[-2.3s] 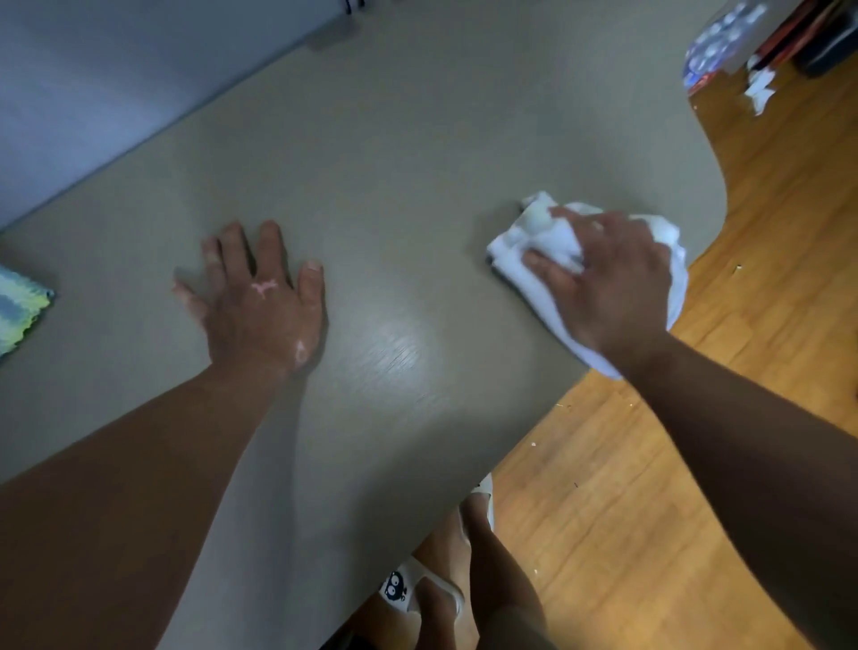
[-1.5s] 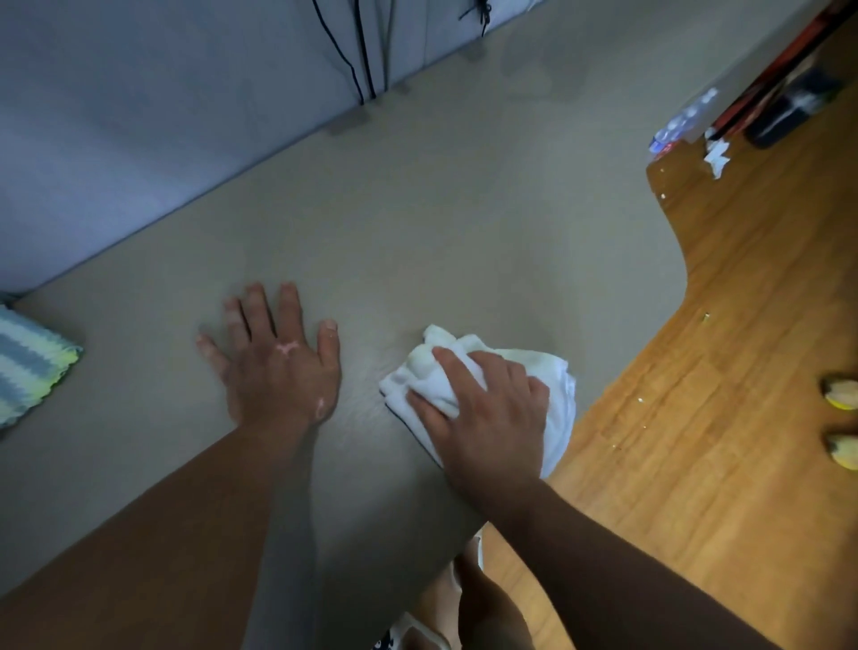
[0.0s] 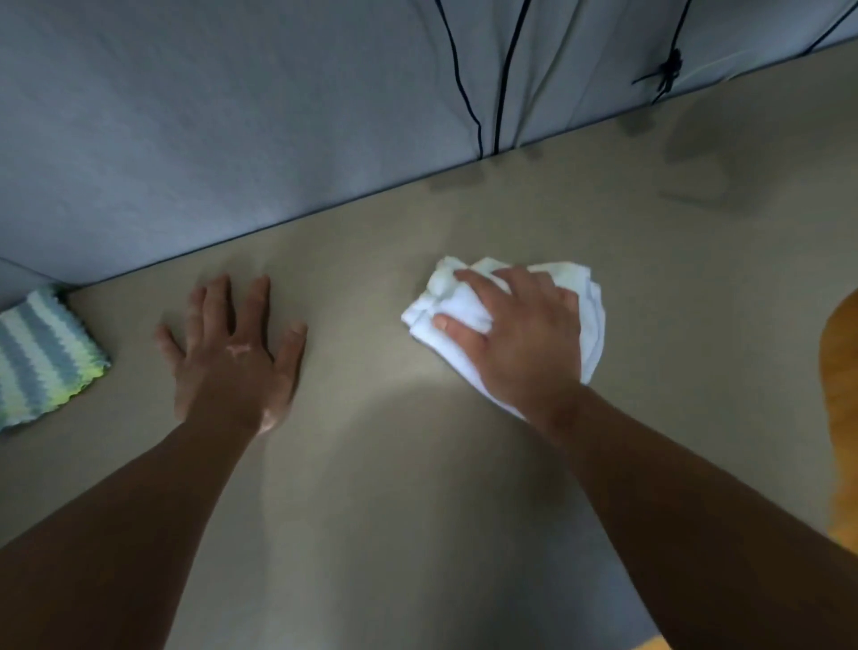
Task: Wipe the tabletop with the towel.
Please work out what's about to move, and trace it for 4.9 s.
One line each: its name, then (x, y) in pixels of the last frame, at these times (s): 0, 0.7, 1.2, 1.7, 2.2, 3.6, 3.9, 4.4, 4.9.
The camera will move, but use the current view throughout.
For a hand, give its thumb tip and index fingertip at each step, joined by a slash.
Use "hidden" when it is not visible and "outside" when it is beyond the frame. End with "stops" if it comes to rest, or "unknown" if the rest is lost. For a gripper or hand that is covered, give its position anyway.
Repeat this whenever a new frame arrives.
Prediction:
white folded towel: (509, 328) (427, 373) (392, 259) (384, 250) (561, 199) (595, 194) (560, 237) (694, 161) (556, 300)
left hand: (290, 322)/(254, 281) (287, 319)/(254, 277) (289, 319)/(254, 276) (293, 321)/(249, 281) (296, 320)/(251, 278) (451, 239)/(418, 192) stops
right hand: (445, 311)/(469, 278) (359, 382)/(381, 338) (322, 242)/(346, 214) (315, 242)/(330, 205) (501, 167)/(533, 163) (543, 165)/(570, 153) (507, 214)/(526, 192) (653, 107)/(681, 122) (494, 291)/(515, 260)

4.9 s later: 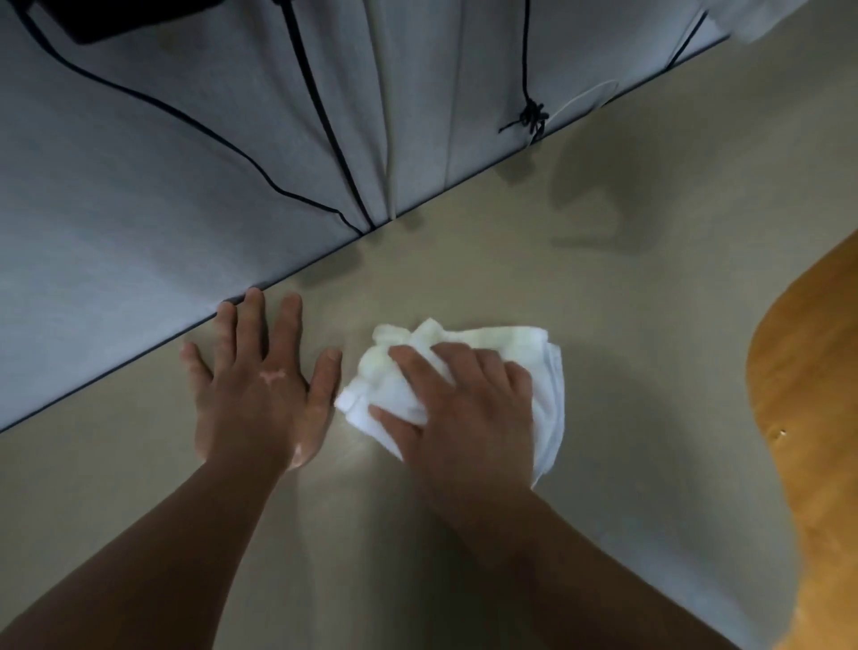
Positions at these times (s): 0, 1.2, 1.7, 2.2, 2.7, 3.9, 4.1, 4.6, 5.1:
white folded towel: (456, 395) (543, 527) (626, 321) (603, 457) (676, 377) outside (542, 549) (504, 505) (620, 542)
left hand: (327, 345)/(285, 295) (388, 383)/(350, 321) (461, 392)/(433, 327) (460, 392)/(432, 324) (456, 395)/(427, 332) (431, 403)/(417, 336) (395, 414)/(389, 352) (359, 411)/(356, 353) (420, 397)/(391, 348)
right hand: (383, 402)/(404, 355) (465, 523)/(492, 472) (569, 276)/(598, 270) (529, 440)/(561, 397) (616, 331)/(651, 312) outside/(452, 640) (458, 528)/(492, 474) (425, 485)/(462, 438) (532, 518)/(566, 471)

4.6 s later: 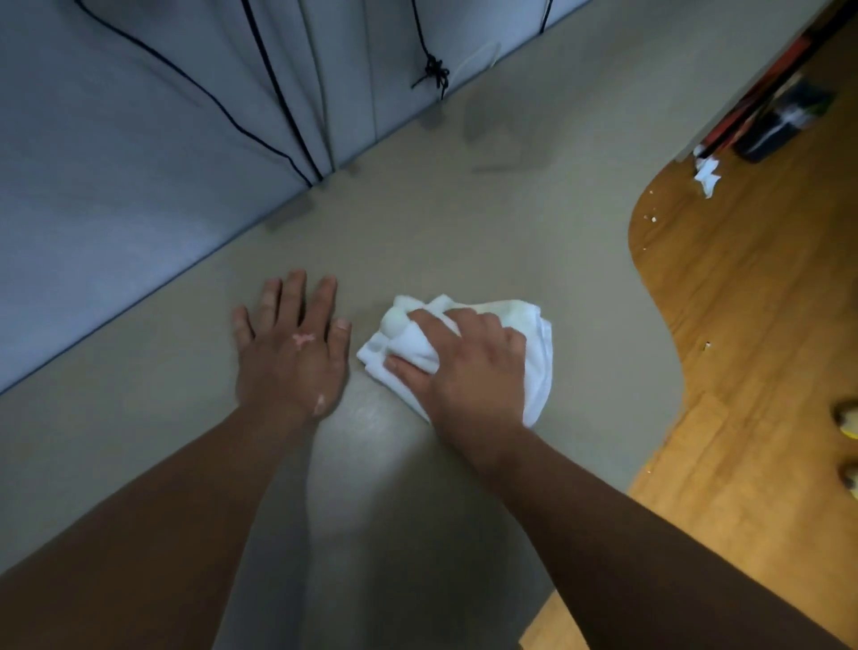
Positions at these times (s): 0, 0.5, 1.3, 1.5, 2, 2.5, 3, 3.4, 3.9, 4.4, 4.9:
white folded towel: (460, 359) (550, 370) (634, 152) (639, 131) (572, 226) (576, 126) (547, 140) (478, 128) (608, 48) (587, 128) (564, 74)
left hand: (334, 317)/(323, 277) (382, 299)/(352, 270) (476, 188)/(437, 164) (478, 187)/(438, 161) (470, 193)/(438, 175) (460, 178)/(424, 155) (455, 175)/(410, 158) (445, 183)/(397, 161) (447, 179)/(399, 162) (490, 157)/(449, 150) (513, 108)/(465, 106)
right hand: (395, 352)/(419, 320) (483, 366)/(504, 331) (592, 130)/(604, 123) (600, 102)/(613, 101) (523, 246)/(526, 207) (530, 108)/(543, 103) (500, 135)/(513, 119) (437, 132)/(445, 116) (572, 22)/(578, 35) (548, 136)/(547, 113) (530, 66)/(524, 65)

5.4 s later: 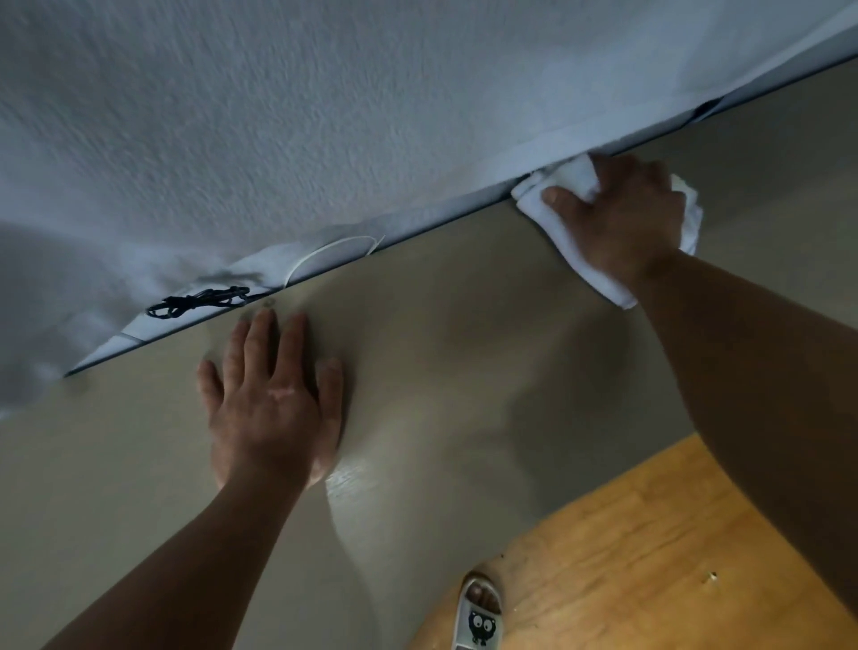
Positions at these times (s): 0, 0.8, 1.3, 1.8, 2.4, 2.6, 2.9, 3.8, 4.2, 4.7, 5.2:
white folded towel: (610, 221) (570, 379) (522, 435) (561, 447) (744, 289) (745, 285) (644, 339) (599, 283) (557, 267) (686, 197) (604, 333)
left hand: (328, 355)/(289, 314) (323, 355)/(288, 309) (324, 358)/(294, 314) (332, 356)/(301, 316) (473, 313)/(439, 262) (478, 311)/(438, 260) (473, 309)/(436, 260) (456, 304)/(433, 261) (448, 303)/(420, 267) (452, 299)/(423, 261) (454, 298)/(431, 266)
right hand: (554, 181)/(590, 172) (500, 340)/(528, 324) (449, 408)/(491, 373) (495, 421)/(521, 377) (702, 239)/(721, 244) (701, 234)/(729, 241) (575, 314)/(606, 289) (536, 252)/(563, 239) (495, 238)/(518, 226) (635, 133)/(658, 148) (545, 304)/(576, 283)

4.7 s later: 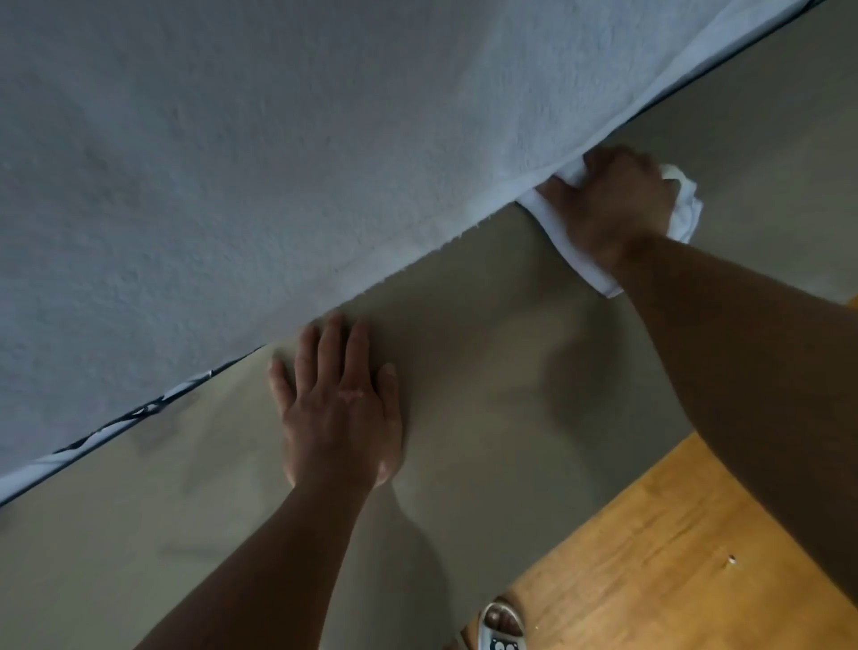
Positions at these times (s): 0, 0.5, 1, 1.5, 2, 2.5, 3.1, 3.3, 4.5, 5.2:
white folded towel: (611, 214) (540, 379) (545, 442) (611, 433) (623, 227) (623, 324) (600, 230) (597, 241) (749, 281) (680, 325)
left hand: (383, 364)/(353, 323) (385, 362)/(362, 327) (468, 445)/(434, 356) (523, 427)/(521, 364) (603, 245)/(593, 223) (487, 389)/(482, 325) (455, 330)/(404, 291) (458, 328)/(406, 284) (523, 274)/(479, 236) (517, 272)/(482, 232)
right hand: (546, 160)/(577, 166) (476, 358)/(507, 327) (521, 425)/(500, 335) (611, 413)/(548, 353) (673, 205)/(654, 175) (645, 360)/(608, 313) (521, 249)/(529, 190) (508, 258)/(532, 192) (677, 274)/(699, 230) (584, 330)/(613, 265)

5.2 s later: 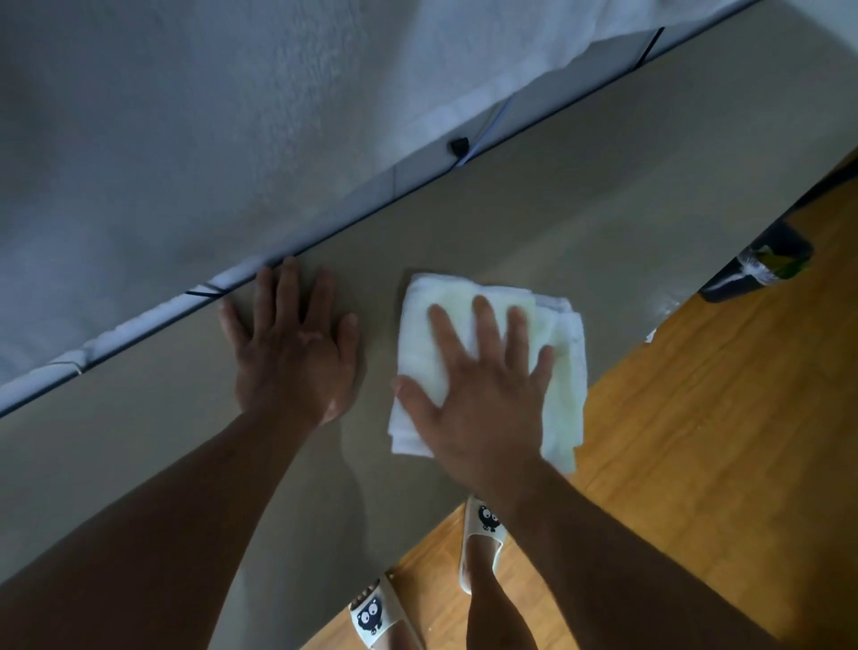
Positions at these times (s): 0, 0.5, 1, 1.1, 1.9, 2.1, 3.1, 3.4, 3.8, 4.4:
white folded towel: (488, 371) (445, 267) (536, 225) (553, 212) (555, 252) (550, 309) (569, 331) (603, 299) (658, 250) (732, 186)
left hand: (345, 313)/(316, 267) (337, 321)/(312, 277) (403, 286)/(376, 249) (424, 276)/(398, 241) (447, 251)/(422, 223) (440, 250)/(420, 226) (451, 253)/(421, 221) (469, 240)/(425, 218) (536, 217)/(500, 183) (539, 206)/(508, 171)
right hand: (399, 377)/(437, 309) (371, 269)/(373, 220) (483, 210)/(485, 178) (503, 196)/(503, 166) (494, 248)/(487, 213) (491, 326)/(478, 278) (509, 334)/(520, 289) (563, 292)/(568, 256) (622, 239)/(624, 210) (690, 161)/(704, 142)

